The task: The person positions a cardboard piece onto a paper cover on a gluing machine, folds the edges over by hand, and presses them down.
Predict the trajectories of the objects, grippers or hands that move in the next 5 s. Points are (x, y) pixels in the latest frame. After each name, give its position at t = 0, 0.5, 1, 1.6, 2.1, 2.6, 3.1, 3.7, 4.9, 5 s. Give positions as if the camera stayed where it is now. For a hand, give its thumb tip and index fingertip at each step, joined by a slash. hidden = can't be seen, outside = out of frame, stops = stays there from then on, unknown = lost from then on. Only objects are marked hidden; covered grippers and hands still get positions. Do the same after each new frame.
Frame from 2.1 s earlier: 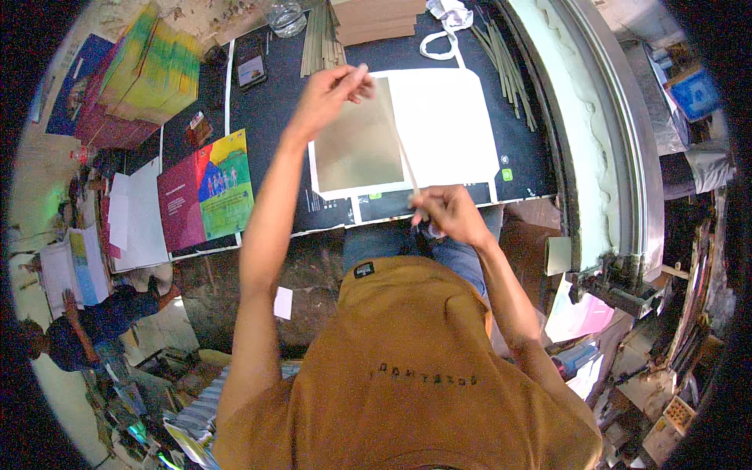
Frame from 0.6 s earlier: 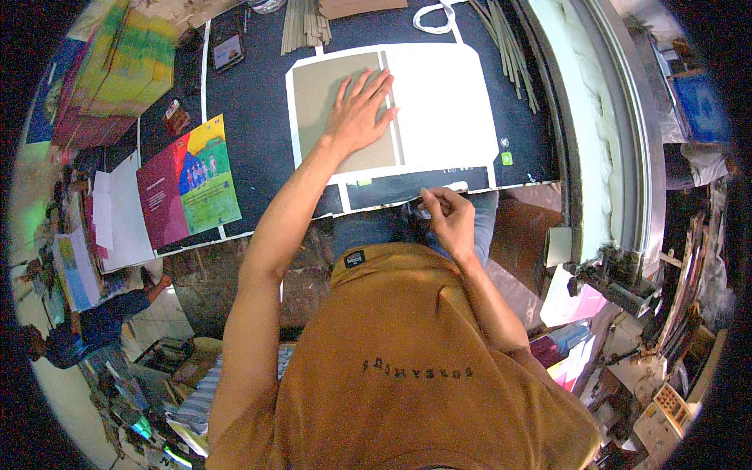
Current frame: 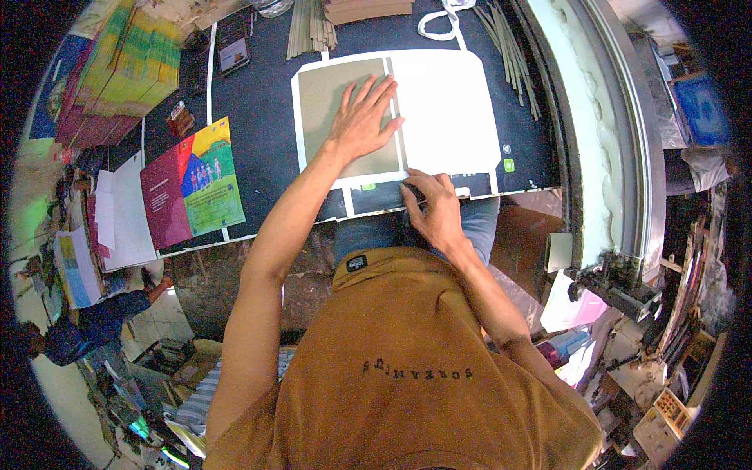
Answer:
right hand: (408, 192)/(410, 180) (404, 192)/(406, 181) (415, 189)/(417, 178) (406, 191)/(407, 179) (403, 192)/(405, 182) (409, 191)/(411, 182) (404, 197)/(405, 184) (413, 195)/(414, 185) (457, 199)/(458, 196) (458, 201)/(460, 198)

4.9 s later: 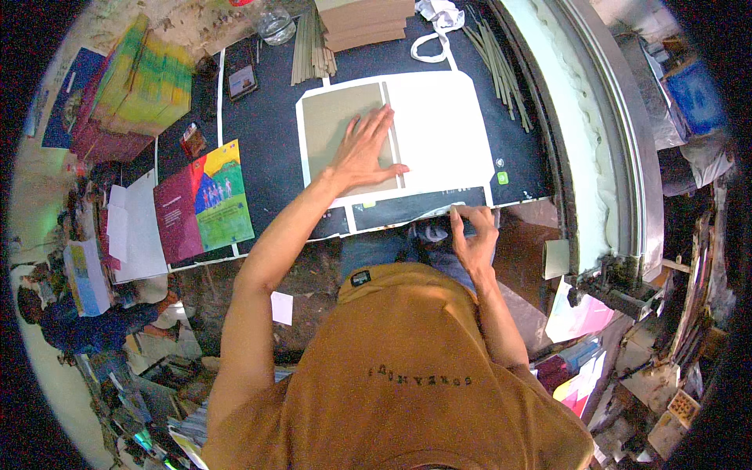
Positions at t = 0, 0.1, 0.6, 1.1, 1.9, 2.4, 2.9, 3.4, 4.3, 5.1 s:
grey cardboard panel: hidden hidden outside outside (443, 126) stops
left hand: (408, 174)/(389, 114) (406, 173)/(390, 113) (407, 128)/(385, 74) outside (412, 144)/(395, 109) unknown
right hand: (454, 213)/(455, 210) (455, 214)/(457, 212) (458, 218)/(459, 215) (471, 200)/(474, 192) (469, 120)/(485, 108) (464, 125)/(484, 118) (446, 123)/(470, 100) (415, 129)/(434, 100) (413, 130)/(435, 100) (399, 112)/(398, 87)

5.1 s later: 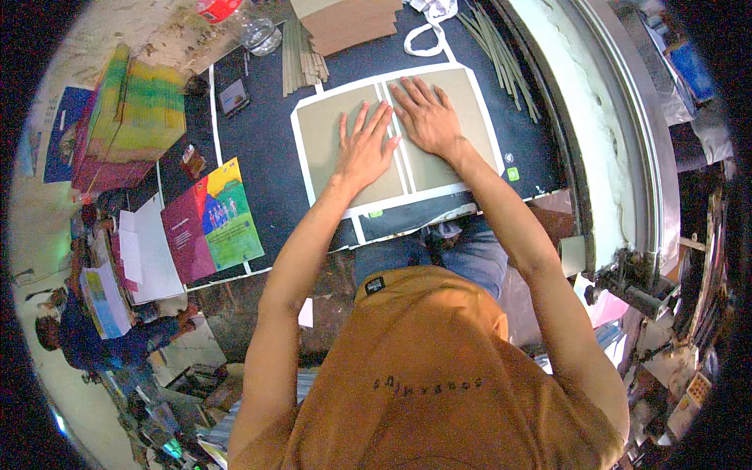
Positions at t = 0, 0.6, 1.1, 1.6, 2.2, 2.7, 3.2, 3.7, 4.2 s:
printed paper cover with white back: (397, 137) (397, 137) (397, 137) (397, 137) (397, 137) (394, 136) (401, 153) stops
grey cardboard panel: (347, 147) (347, 147) (347, 147) (347, 147) (347, 147) (347, 147) (353, 166) (353, 170) (351, 172)
narrow cardboard spine strip: (396, 137) (396, 137) (396, 137) (396, 137) (396, 137) (396, 137) (401, 153) stops
grey cardboard panel: (444, 127) (444, 127) (444, 127) (444, 127) (444, 127) (444, 127) (448, 143) stops
left hand: (397, 139)/(390, 107) (396, 125)/(387, 90) (407, 162)/(389, 110) (377, 94)/(363, 75) (387, 94)/(367, 76) (386, 95)/(366, 71) (357, 124)/(346, 107) (387, 127)/(370, 98) (361, 132)/(345, 112)
right hand: (400, 112)/(395, 86) (401, 111)/(394, 84) (401, 109)/(394, 84) (405, 110)/(405, 90) (409, 111)/(409, 93) (390, 90)/(394, 64) (424, 103)/(431, 82) (422, 109)/(440, 75) (404, 112)/(419, 79)

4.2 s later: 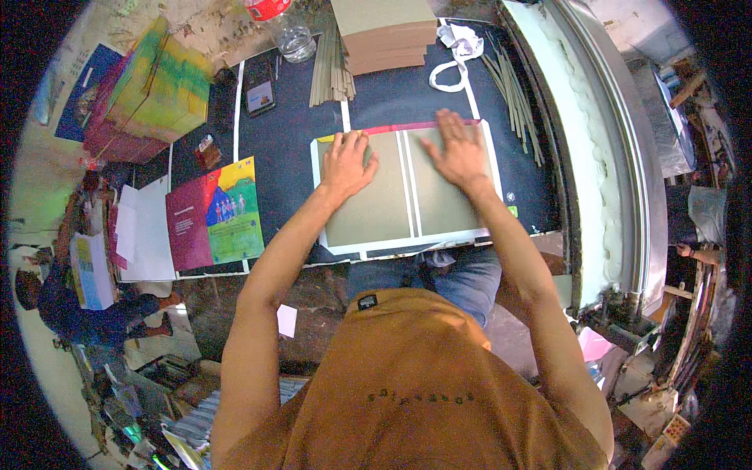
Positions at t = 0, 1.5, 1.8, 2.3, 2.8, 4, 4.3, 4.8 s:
printed paper cover with white back: (409, 184) (407, 184) (407, 184) (406, 174) (409, 172) stops
grey cardboard panel: (362, 190) (360, 190) (361, 189) (360, 177) (362, 174) stops
narrow cardboard spine strip: (409, 184) (407, 184) (407, 184) (406, 174) (408, 172) stops
grey cardboard panel: (452, 180) (448, 180) (452, 178) (452, 173) (452, 168) (449, 169) (454, 167) (454, 165)
left hand: (377, 154)/(364, 132) (367, 159)/(341, 130) (396, 219)/(381, 182) (395, 234)/(393, 205) (445, 215)/(442, 180) (369, 194)/(361, 176) (425, 187)/(415, 160) (447, 184)/(427, 147)
right hand: (420, 141)/(437, 113) (458, 137)/(467, 121) (430, 220)/(440, 167) (431, 231)/(435, 202) (477, 216)/(476, 204) (437, 182)/(456, 150) (449, 166)/(463, 151) (433, 137)/(457, 91)

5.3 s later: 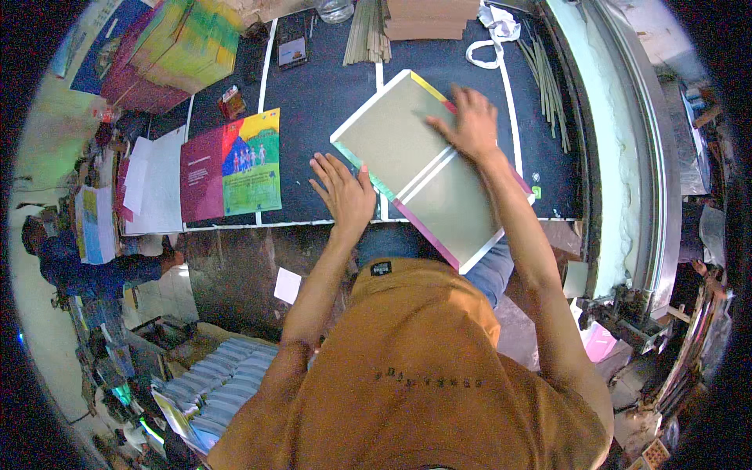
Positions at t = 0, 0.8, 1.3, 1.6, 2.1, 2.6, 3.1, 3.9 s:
printed paper cover with white back: (428, 174) (439, 167) (441, 172) (446, 184) (450, 185) (448, 191) stops
grey cardboard panel: (391, 135) (403, 133) (406, 136) (412, 147) (418, 148) (414, 155) stops
narrow cardboard spine strip: (428, 174) (439, 167) (441, 172) (446, 184) (450, 185) (448, 191) stops
grey cardboard panel: (465, 215) (474, 210) (474, 212) (478, 225) (481, 222) stops
left hand: (366, 167)/(329, 156) (339, 138)/(332, 145) (342, 140)/(335, 141) (330, 148)/(338, 154) (422, 136)/(392, 117) (422, 137)/(395, 119) (415, 154)/(380, 129) (418, 157)/(378, 134)
right hand: (435, 120)/(463, 87) (420, 90)/(422, 73) (412, 95)/(420, 73) (407, 108)/(419, 77) (406, 113)/(412, 55) (416, 123)/(414, 102) (416, 119)/(413, 91) (416, 117)/(417, 92)

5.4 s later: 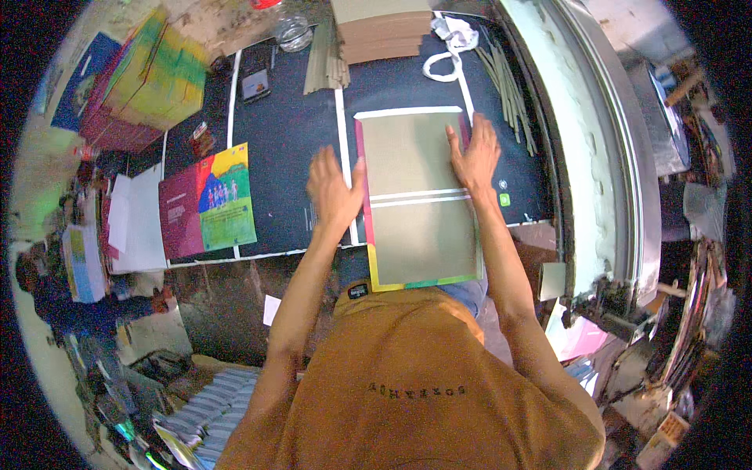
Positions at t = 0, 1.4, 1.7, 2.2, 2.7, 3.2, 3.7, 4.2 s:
printed paper cover with white back: (418, 197) (423, 200) (425, 205) (426, 208) (432, 217) (429, 218) (432, 219) (449, 217)
grey cardboard panel: (424, 243) (427, 247) (433, 249) (436, 253) (450, 258) (447, 260) (448, 261) (462, 261)
narrow cardboard spine strip: (418, 197) (423, 200) (425, 205) (426, 208) (432, 217) (429, 218) (432, 219) (449, 217)
grey cardboard panel: (411, 154) (417, 155) (416, 160) (415, 164) (419, 175) (417, 175) (417, 176) (435, 175)
left hand: (367, 166)/(334, 153) (360, 120)/(353, 117) (358, 119)/(348, 124) (433, 141)/(406, 113) (417, 166)/(398, 134) (400, 170)/(384, 146) (391, 167)/(361, 150) (404, 117)/(389, 100)
right hand: (444, 135)/(469, 116) (448, 126)/(465, 114) (434, 128)/(459, 109) (433, 134)/(471, 88) (429, 142)/(440, 119) (430, 142)/(440, 116) (439, 138)/(455, 117) (510, 255)/(520, 253)

